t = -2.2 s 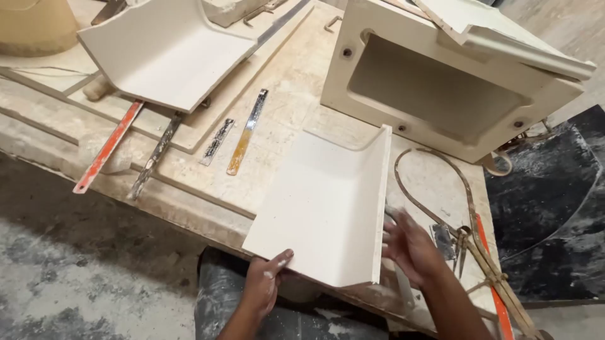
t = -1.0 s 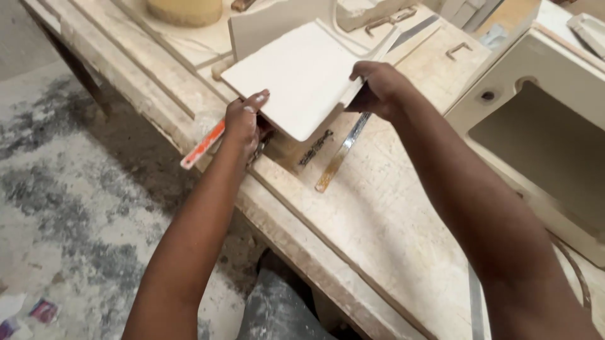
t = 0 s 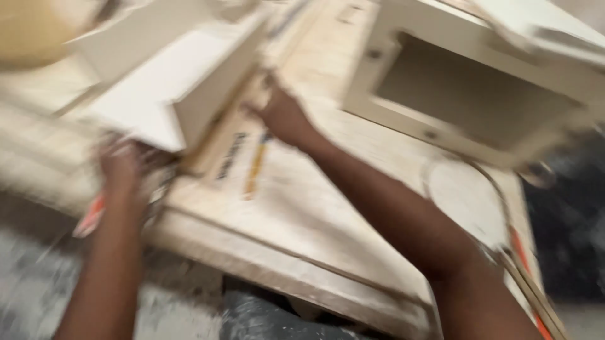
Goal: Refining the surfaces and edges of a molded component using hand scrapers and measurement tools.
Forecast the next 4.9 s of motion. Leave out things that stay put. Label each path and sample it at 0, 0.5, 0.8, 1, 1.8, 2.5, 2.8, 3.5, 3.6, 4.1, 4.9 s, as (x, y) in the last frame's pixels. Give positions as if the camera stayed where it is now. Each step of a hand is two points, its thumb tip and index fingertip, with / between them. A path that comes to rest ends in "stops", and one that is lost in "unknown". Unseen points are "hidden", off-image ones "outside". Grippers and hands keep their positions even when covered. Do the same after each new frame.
square white molded panel with raised rims: (544, 26) (544, 26) (520, 24) (511, 23) (493, 51) (495, 78) (496, 85) (450, 130) (422, 164) (360, 214) (365, 266)
left hand: (131, 141)/(128, 123) (315, 217)/(312, 203) (337, 226)/(332, 215) (333, 225)/(329, 216) (328, 217)/(324, 212) (382, 7)/(369, 31) (443, 11)/(433, 24) (336, 116)/(324, 98) (303, 142)/(296, 101) (259, 219)/(278, 206) (250, 281)/(256, 248)
right hand: (245, 107)/(270, 71) (539, 111)/(548, 100) (599, 29)/(563, 61) (556, 27)/(551, 38) outside/(603, 87) outside outside outside outside outside/(573, 262) (530, 294)/(508, 273)

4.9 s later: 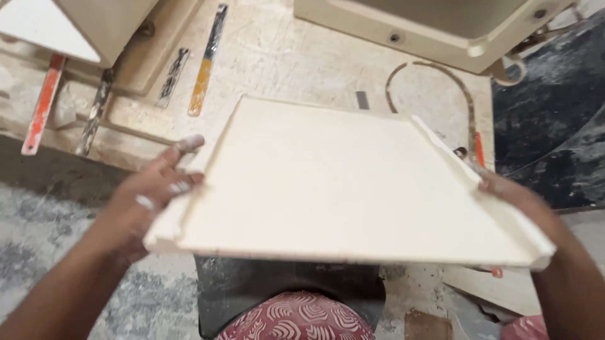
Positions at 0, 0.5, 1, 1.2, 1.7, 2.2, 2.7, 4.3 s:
square white molded panel with raised rims: (336, 179) (324, 198) (321, 194) (324, 193) (325, 190) (324, 189) (324, 187) (336, 157)
left hand: (193, 175)/(206, 151) (231, 225)/(221, 216) (235, 226)/(228, 222) (235, 224)/(227, 218) (236, 223)/(230, 217) (241, 233)/(229, 217) (235, 238)/(230, 215) (228, 252)/(220, 222)
right hand: (482, 189)/(469, 176) (422, 239)/(433, 219) (414, 236)/(422, 216) (414, 235)/(427, 217) (415, 237)/(423, 219) (412, 236)/(420, 222) (417, 236)/(423, 221) (478, 150)/(465, 142)

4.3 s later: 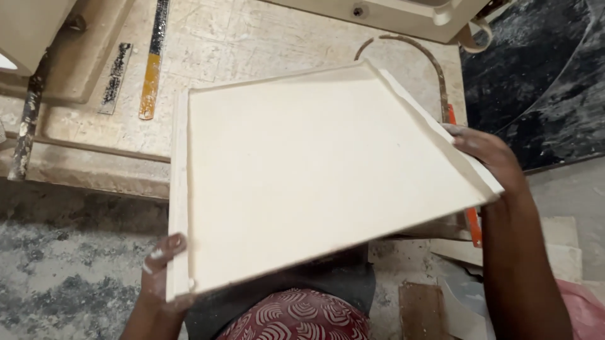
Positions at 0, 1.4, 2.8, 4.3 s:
square white molded panel with raised rims: (307, 165) (264, 142) (300, 133) (291, 142)
long gray steel blade: hidden (368, 186) (403, 190) (391, 209)
large rusty outside calipers: (440, 90) (440, 90) (462, 168) (455, 168)
left hand: (203, 283)/(188, 253) (212, 227)/(228, 203) (239, 236)/(238, 194) (197, 205)/(213, 197)
right hand: (455, 141)/(442, 131) (383, 208)/(386, 196) (466, 210)/(484, 208) (380, 236)/(370, 231)

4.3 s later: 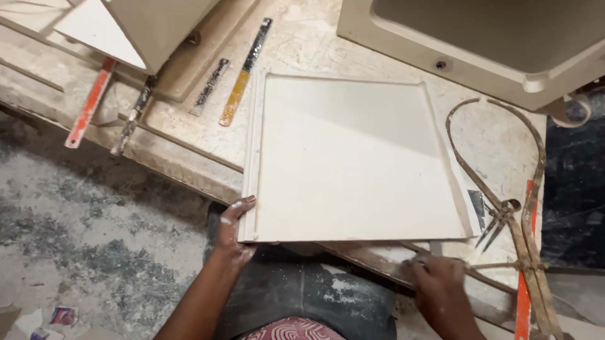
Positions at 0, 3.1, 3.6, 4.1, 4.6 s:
square white molded panel with raised rims: (350, 159) (327, 152) stops
short black perforated rasp blade: (211, 85) (191, 59) (427, 264) outside outside
long gray steel blade: (436, 248) (470, 193) (508, 216) stops
left hand: (249, 199)/(263, 196) (162, 93)/(160, 92) (381, 275)/(376, 274) outside outside
right hand: (419, 274)/(408, 266) (473, 260)/(485, 242) (409, 300)/(401, 279) outside outside

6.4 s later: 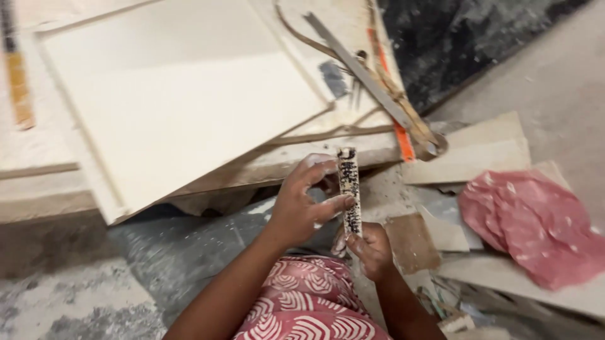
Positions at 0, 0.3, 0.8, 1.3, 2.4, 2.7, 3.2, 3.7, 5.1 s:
short black perforated rasp blade: (350, 192) (310, 180) (208, 142) (68, 29) (79, 23) (100, 44) (153, 119) (152, 111) (156, 127)
left hand: (351, 204)/(341, 168) (304, 187)/(292, 153) (209, 142)/(203, 122) (72, 191)/(65, 187) (150, 208)/(123, 190) (143, 199)/(124, 185) (151, 198)/(119, 180) (131, 189)/(118, 177) (153, 203)/(127, 181)
right hand: (352, 234)/(342, 247) (316, 221)/(312, 235) (235, 167)/(233, 117) (78, 32)/(80, 29) (48, 30)/(43, 20) (66, 57)/(62, 51) (117, 146)/(122, 149) (114, 120)/(125, 125) (155, 174)/(150, 183)

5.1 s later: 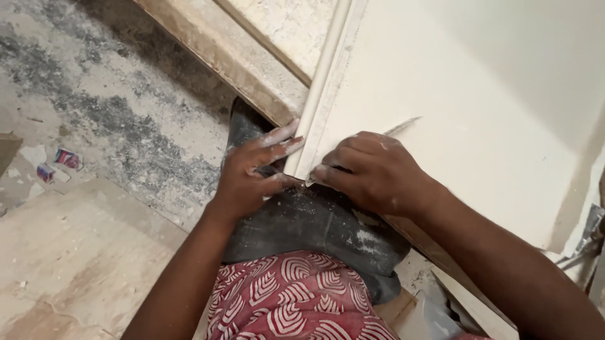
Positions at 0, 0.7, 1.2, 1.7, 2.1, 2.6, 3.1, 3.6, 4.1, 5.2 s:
short black perforated rasp blade: (378, 142) (384, 106) outside outside (406, 42) (424, 11) outside (370, 43) outside (341, 152)
left hand: (295, 179)/(298, 141) (298, 171)/(295, 131) (291, 171)/(289, 129) (290, 171)/(287, 134) (290, 168)/(289, 132) (296, 165)/(288, 128) (291, 170)/(287, 132) (295, 168)/(291, 129) (288, 165)/(291, 128) (290, 162)/(288, 128)
right hand: (330, 174)/(316, 174) (328, 132)/(330, 133) outside outside (371, 11)/(370, 12) outside outside (365, 24)/(369, 70) outside (345, 160)/(327, 147)

